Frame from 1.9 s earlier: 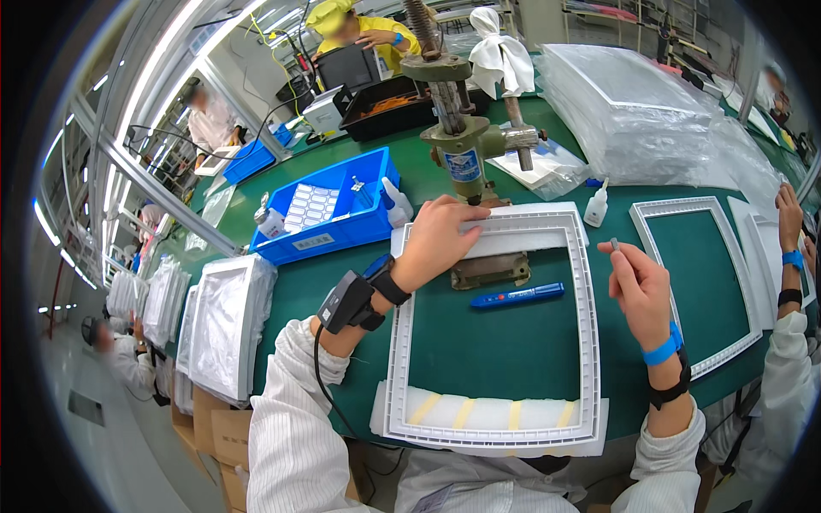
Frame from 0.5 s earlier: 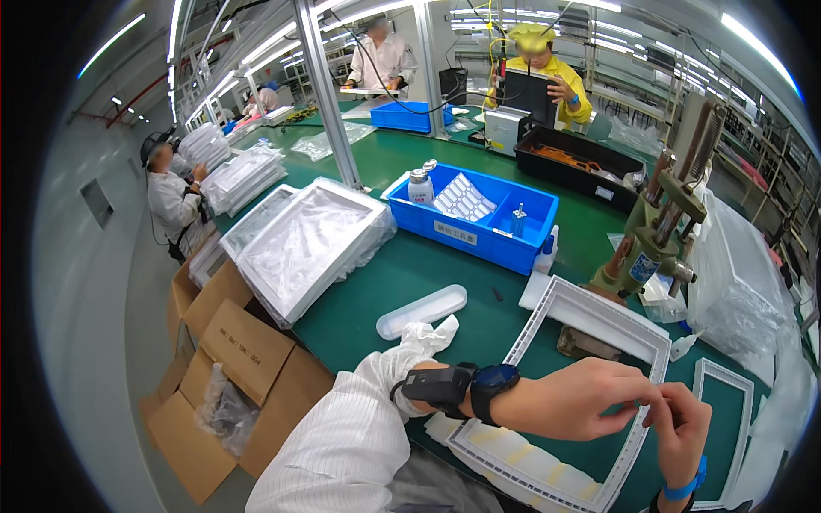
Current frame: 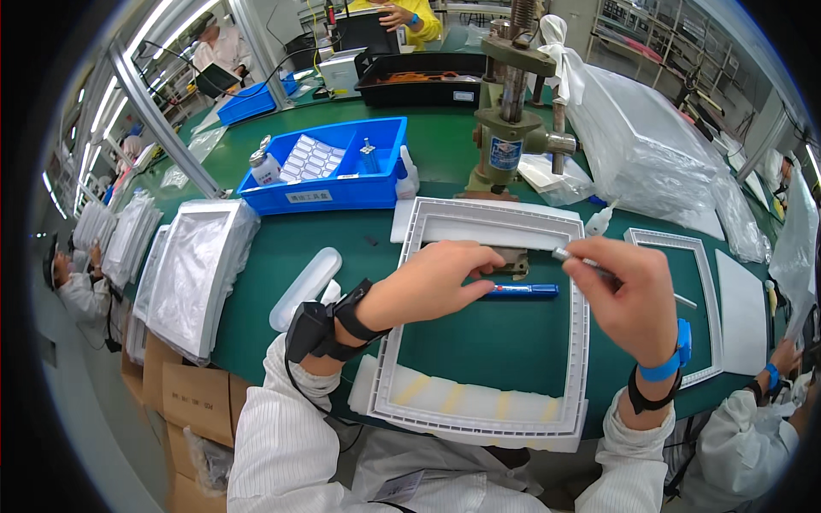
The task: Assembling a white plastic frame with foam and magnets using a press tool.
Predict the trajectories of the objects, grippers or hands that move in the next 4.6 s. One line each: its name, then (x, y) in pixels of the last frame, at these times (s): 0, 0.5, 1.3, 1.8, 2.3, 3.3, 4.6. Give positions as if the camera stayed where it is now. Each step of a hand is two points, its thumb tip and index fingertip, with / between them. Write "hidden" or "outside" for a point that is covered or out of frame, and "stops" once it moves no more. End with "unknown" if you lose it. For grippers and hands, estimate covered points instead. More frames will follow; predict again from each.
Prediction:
silver rod of stacked magnets: (622, 276) (596, 305) (568, 329) hidden hidden (594, 333) (591, 335)
left hand: (490, 288)/(503, 264) (503, 311)/(522, 298) (513, 338)/(514, 328) (511, 355)/(510, 353) (516, 394)/(494, 397) (459, 437)/(468, 430) (441, 432)/(464, 418)
right hand: (573, 266)/(574, 254) (538, 313)/(536, 300) (537, 329)/(536, 324) (544, 357)/(539, 352) (533, 392)/(540, 390) (556, 332)/(550, 328) (553, 332)/(548, 329)

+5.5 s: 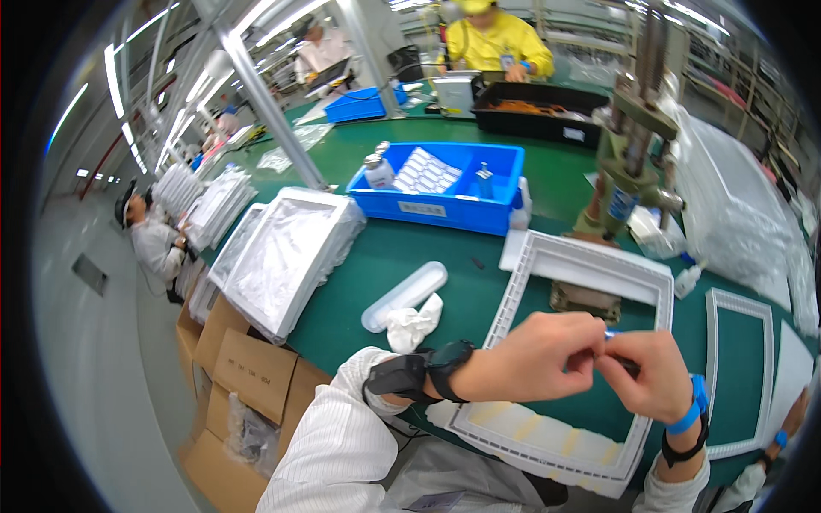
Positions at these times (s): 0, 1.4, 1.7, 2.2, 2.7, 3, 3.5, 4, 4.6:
silver rod of stacked magnets: (629, 364) (632, 429) (636, 405) (636, 386) (633, 378) (634, 378) (636, 376) (637, 378) (633, 362)
left hand: (586, 363)/(591, 354) (552, 311)/(555, 297) (502, 276)/(506, 271) (493, 308)/(497, 303) (493, 323)/(501, 314) (496, 327)/(505, 320) (493, 313)/(504, 296) (502, 321)/(493, 323) (494, 293)/(510, 272)
right hand: (602, 364)/(601, 360) (585, 461)/(580, 452) (599, 406)/(598, 400) (606, 387)/(604, 382) (604, 382)/(605, 379) (603, 383)/(606, 378) (608, 382)/(607, 377) (609, 382)/(608, 377) (606, 359)/(604, 355)

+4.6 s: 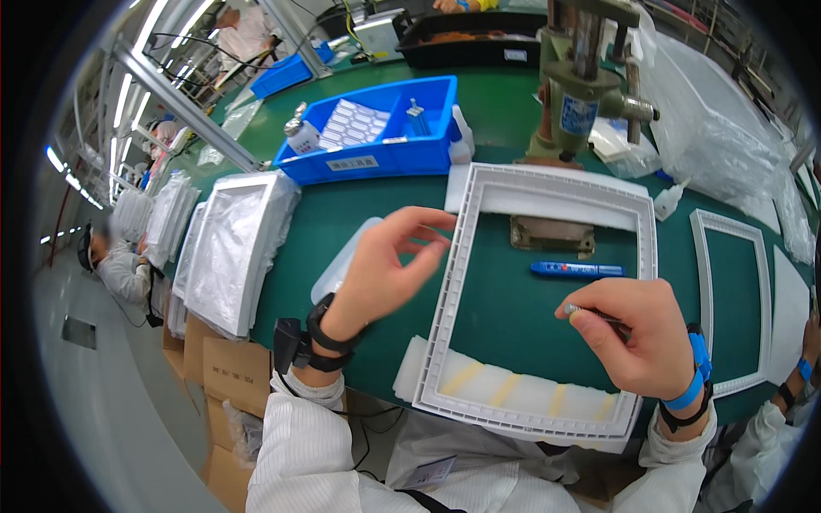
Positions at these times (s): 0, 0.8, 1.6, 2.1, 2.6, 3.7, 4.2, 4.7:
silver rod of stacked magnets: (614, 323) hidden hidden (623, 489) hidden hidden hidden hidden
small round magnet: hidden hidden hidden hidden (625, 309) (645, 320) hidden hidden
left hand: (439, 250)/(454, 223) (577, 319)/(586, 312) (574, 349)/(569, 347) (573, 392)/(576, 386) (614, 308)/(626, 298) (639, 318)/(646, 317) (634, 320)/(649, 323) (625, 323)/(638, 321)
right hand: (580, 321)/(577, 316) (599, 315)/(598, 318) (595, 352)/(587, 350) (574, 452)/(567, 445) (814, 278)/(785, 247) unknown

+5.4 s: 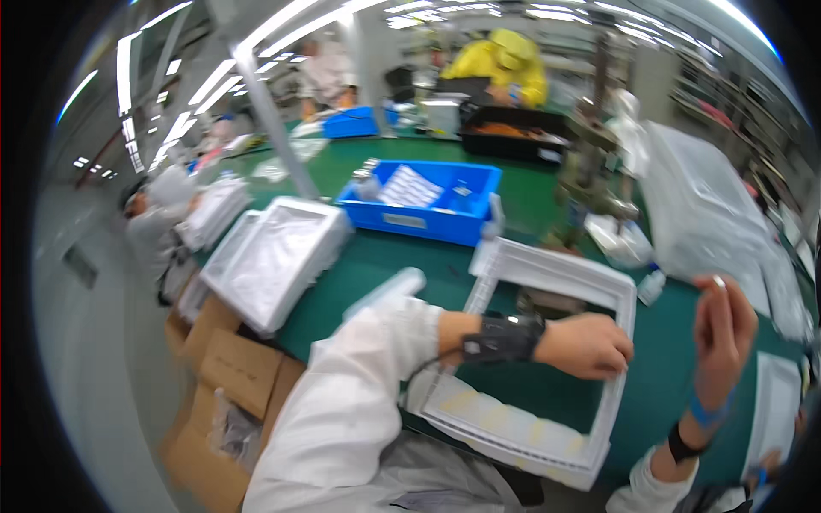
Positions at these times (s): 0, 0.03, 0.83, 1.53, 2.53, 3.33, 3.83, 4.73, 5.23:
silver rod of stacked magnets: (721, 287) (718, 292) (658, 373) (618, 411) stops
blue polarity tester pen: hidden hidden (561, 336) (663, 377) (657, 375) (655, 375) (580, 341) (556, 326) (568, 307)
left hand: (610, 380)/(617, 377) (601, 373)/(611, 370) (449, 279)/(459, 277) (457, 300)/(478, 293) (457, 302)/(477, 294) (458, 301)/(477, 294) (462, 300)/(477, 277) (470, 301)/(486, 287) (471, 306)/(486, 295)
right hand: (714, 282)/(692, 282) (704, 278)/(683, 279) (589, 345)/(589, 332) (659, 379)/(657, 369) (659, 385)/(647, 360) (657, 381)/(645, 366) (584, 350)/(580, 333) (552, 307)/(552, 312) (572, 282)/(568, 291)

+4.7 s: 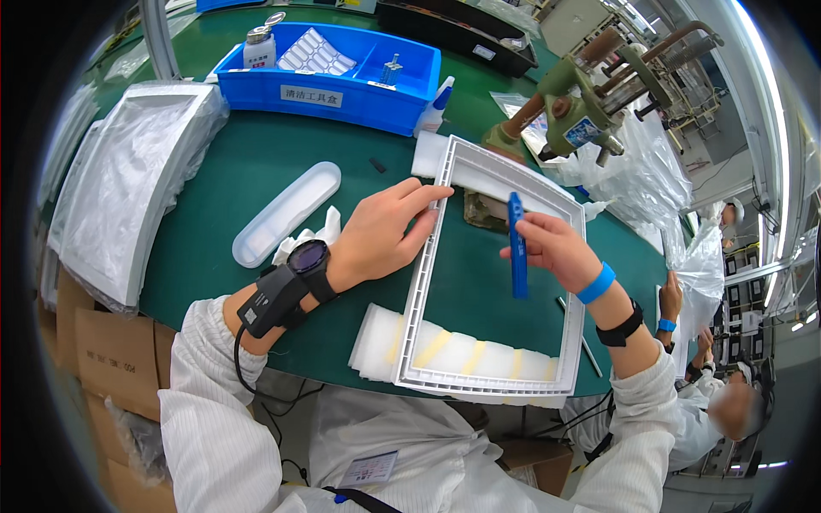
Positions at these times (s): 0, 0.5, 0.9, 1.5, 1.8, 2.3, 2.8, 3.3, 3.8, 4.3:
blue polarity tester pen: (518, 245) (524, 224) (528, 230) (516, 352) (514, 355) (492, 291) (499, 274) stops
cloth-wrapped press lever: hidden hidden hidden hidden hidden hidden hidden hidden (626, 82) (597, 66)
left hand: (425, 211)/(448, 194) (426, 217)/(445, 204) (428, 215)/(448, 203) (425, 214)/(444, 204) (422, 210)/(446, 199) (425, 227)/(437, 207) (376, 185)/(394, 173) (348, 162)/(361, 156) (429, 146)/(430, 137) (486, 189)/(488, 186)
right hand: (518, 224)/(507, 227) (531, 198)/(520, 205) (528, 217)/(512, 214) (525, 355)/(511, 346) (522, 358)/(508, 350) (501, 300)/(490, 284) (589, 291)/(589, 279) (574, 330)/(577, 319) (658, 125)/(652, 114) (605, 25)/(605, 35)

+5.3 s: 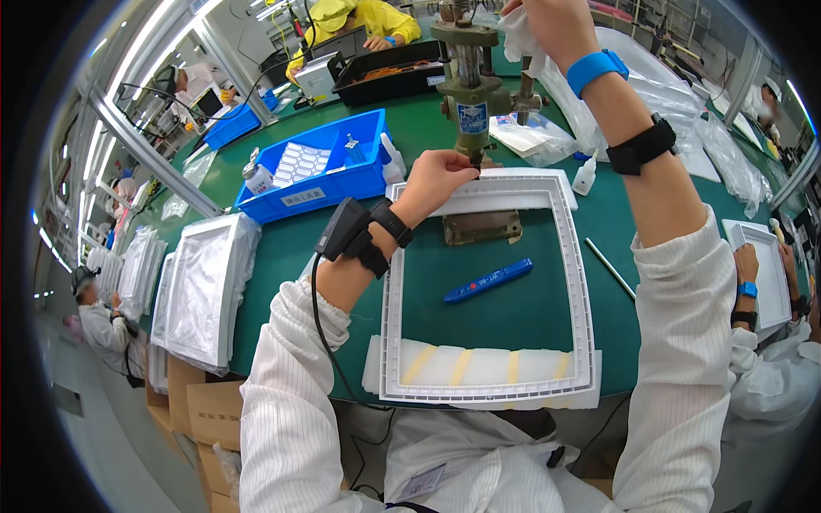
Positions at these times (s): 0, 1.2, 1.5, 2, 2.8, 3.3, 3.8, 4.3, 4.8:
cloth-wrapped press lever: (526, 38) (548, 144) (547, 155) (550, 163) (551, 175) (547, 173) (547, 173) (551, 176) (523, 38)
left hand: (475, 173)/(468, 167) (478, 178)/(471, 173) (479, 178)/(472, 171) (485, 180)/(479, 171) (489, 181)/(484, 174) (488, 180)/(483, 172) (487, 180)/(483, 174) (485, 181)/(480, 173) (478, 179)/(474, 172)
right hand: outside (574, 194)/(573, 193) (563, 221)/(557, 219) (572, 232)/(558, 233) (552, 248)/(554, 243) (553, 243)/(557, 241) (540, 243)/(543, 241) (537, 243)/(543, 243) outside

